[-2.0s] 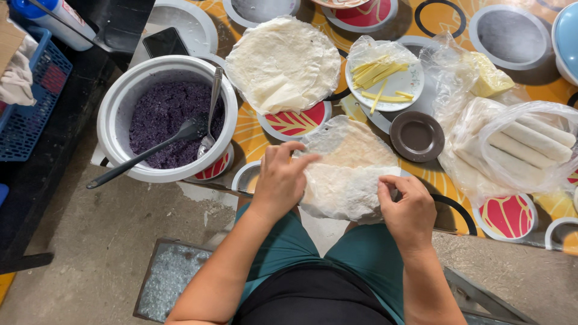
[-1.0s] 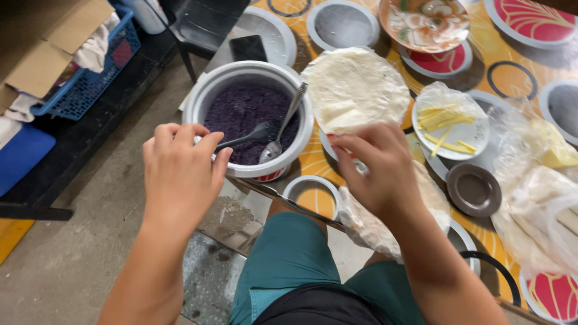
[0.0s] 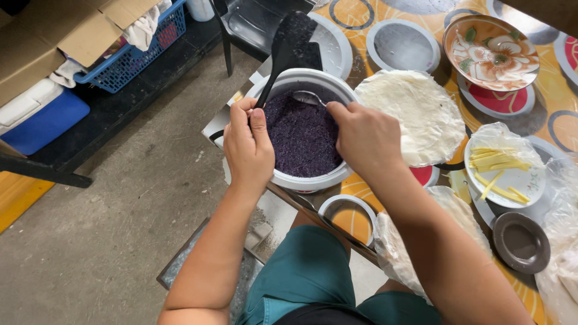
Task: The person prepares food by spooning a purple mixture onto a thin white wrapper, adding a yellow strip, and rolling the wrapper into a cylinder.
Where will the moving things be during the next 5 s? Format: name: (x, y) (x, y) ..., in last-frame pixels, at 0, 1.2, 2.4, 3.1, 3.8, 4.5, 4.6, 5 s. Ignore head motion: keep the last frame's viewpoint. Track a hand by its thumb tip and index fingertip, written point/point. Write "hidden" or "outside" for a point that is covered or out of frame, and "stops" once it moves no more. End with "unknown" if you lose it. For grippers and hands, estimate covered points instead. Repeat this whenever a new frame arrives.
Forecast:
black spatula: (269, 83) (270, 82) (396, 243) (392, 238) (389, 236) (382, 225) (384, 232) (382, 235)
metal spoon: (325, 106) (314, 171) (448, 274) (447, 275) (464, 291) (465, 289) (468, 287) (460, 282)
spoonful of purple filling: hidden (293, 168) (436, 261) (443, 267) (441, 266) (444, 262) stops
left hand: (258, 109)/(259, 107) (261, 110)/(263, 107) (376, 247)/(403, 243) (371, 237)/(396, 236) (375, 239)/(393, 235) (371, 234)/(388, 226) (373, 239)/(393, 231) (375, 242)/(395, 236)
right hand: (343, 122)/(330, 107) (334, 178)/(319, 173) (475, 299)/(468, 285) (483, 306)/(469, 284) outside/(496, 308) (497, 321)/(493, 300) (503, 319)/(500, 300) (498, 318)/(488, 294)

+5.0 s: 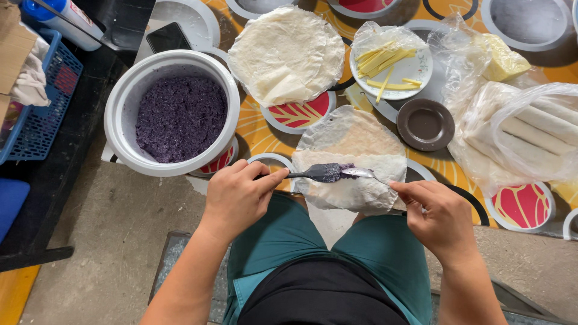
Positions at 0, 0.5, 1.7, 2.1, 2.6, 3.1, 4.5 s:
black spatula: (291, 175) (288, 171) (290, 173) (290, 172) (288, 171) (292, 170) (302, 144)
metal spoon: (383, 182) (397, 183) (388, 185) (394, 179) (398, 179) (380, 183) (386, 170)
left hand: (273, 186)/(287, 172) (268, 181)/(276, 170) (270, 183)/(279, 170) (270, 183)/(279, 170) (271, 182)/(280, 170) (275, 180)/(281, 169) (300, 164)/(286, 162)
right hand: (412, 198)/(395, 182) (420, 197)/(413, 184) (416, 198)/(404, 184) (417, 190)/(410, 177) (421, 191)/(412, 180) (404, 196)/(392, 185) (405, 179)/(400, 170)

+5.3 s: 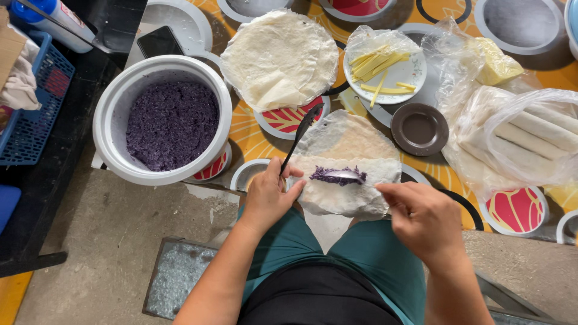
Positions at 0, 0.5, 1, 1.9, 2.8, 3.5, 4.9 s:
black spatula: (293, 149) (292, 149) (290, 150) (292, 150) (291, 150) (301, 178) (190, 148)
metal spoon: (365, 181) (374, 181) (378, 185) (372, 191) (377, 196) (383, 186) (356, 152)
left hand: (302, 183)/(282, 178) (302, 182)/(282, 178) (302, 183)/(282, 178) (302, 182)/(281, 178) (302, 183)/(282, 179) (286, 190)/(286, 181) (177, 184)/(176, 157)
right hand: (390, 196)/(380, 184) (397, 196)/(387, 184) (402, 200)/(389, 189) (396, 208)/(385, 194) (400, 209)/(388, 198) (400, 195)/(398, 186) (380, 174)/(371, 158)

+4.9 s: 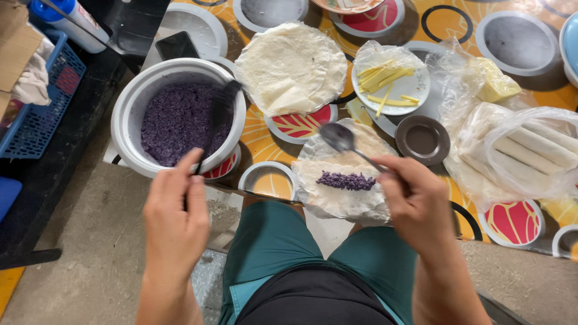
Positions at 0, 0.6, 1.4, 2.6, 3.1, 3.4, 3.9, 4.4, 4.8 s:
black spatula: (208, 143) (167, 168) stops
metal spoon: (361, 155) (201, 154) stops
yellow cheese strip: (383, 100) (383, 100) (373, 102) (381, 104) (368, 134) (359, 139) (343, 179) stops
left hand: (196, 175)/(197, 149) (146, 177)/(137, 167) (261, 227)/(255, 224) (377, 117)/(379, 113) (365, 112)/(368, 112) (351, 122)/(353, 120) (332, 183)/(332, 175) (324, 218)/(333, 194) (313, 206)/(323, 193)
right hand: (385, 174)/(376, 160) (226, 166)/(234, 146) (381, 109)/(367, 105) (385, 110)/(386, 101) (411, 94)/(399, 71) (359, 152)/(364, 132) (355, 186)/(355, 179) (374, 197)/(373, 181) (374, 225)/(366, 204)

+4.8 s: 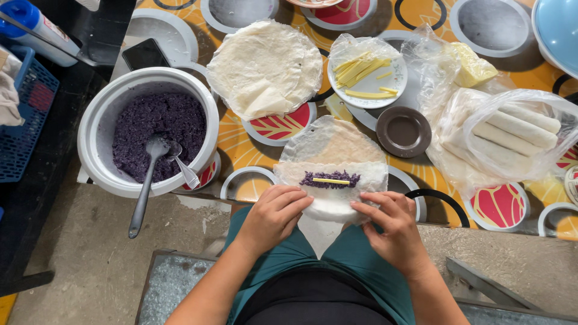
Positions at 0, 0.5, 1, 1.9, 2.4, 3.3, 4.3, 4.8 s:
thin white wrapper: (331, 170) (333, 157) (329, 158) (328, 162) (326, 162) (340, 165) (345, 163) (336, 161)
left hand: (300, 212)/(309, 198) (307, 172)/(304, 156) (323, 187)/(329, 167) (324, 195)/(327, 174) (281, 196)/(288, 183) (302, 198)/(307, 187) (353, 210)/(359, 180) (342, 210)/(346, 172)
right hand: (364, 225)/(354, 205) (355, 173)/(362, 160) (332, 185)/(333, 171) (333, 193)/(331, 176) (337, 199)/(312, 178) (337, 201)/(334, 186) (368, 194)/(371, 187) (359, 196)/(357, 187)

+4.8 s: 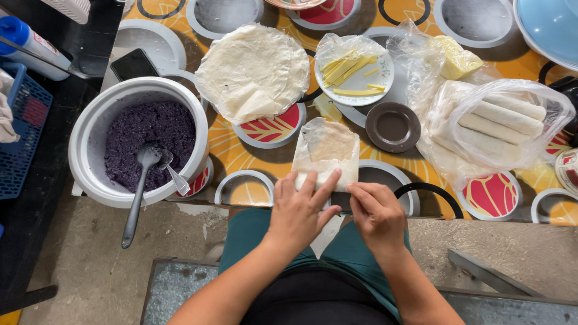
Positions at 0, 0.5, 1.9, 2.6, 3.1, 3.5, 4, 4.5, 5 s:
thin white wrapper: (326, 160) (326, 162) (329, 160) (329, 177) (332, 178) (330, 179) (326, 175) (326, 177) (314, 176)
left hand: (337, 209)/(338, 171) (306, 196)/(310, 173) (308, 182)/(314, 161) (304, 180)/(308, 174) (323, 202)/(337, 176) (336, 204)/(337, 176) (335, 205)/(328, 174) (332, 203)/(325, 175) (330, 199)/(322, 182)
right hand: (353, 194)/(351, 185) (349, 197)/(348, 185) (346, 182)/(349, 165) (351, 185)/(350, 182) (353, 181)/(352, 176) (374, 152)/(382, 127) (343, 185)/(337, 149) (369, 150)/(393, 121) (311, 192)/(298, 155)

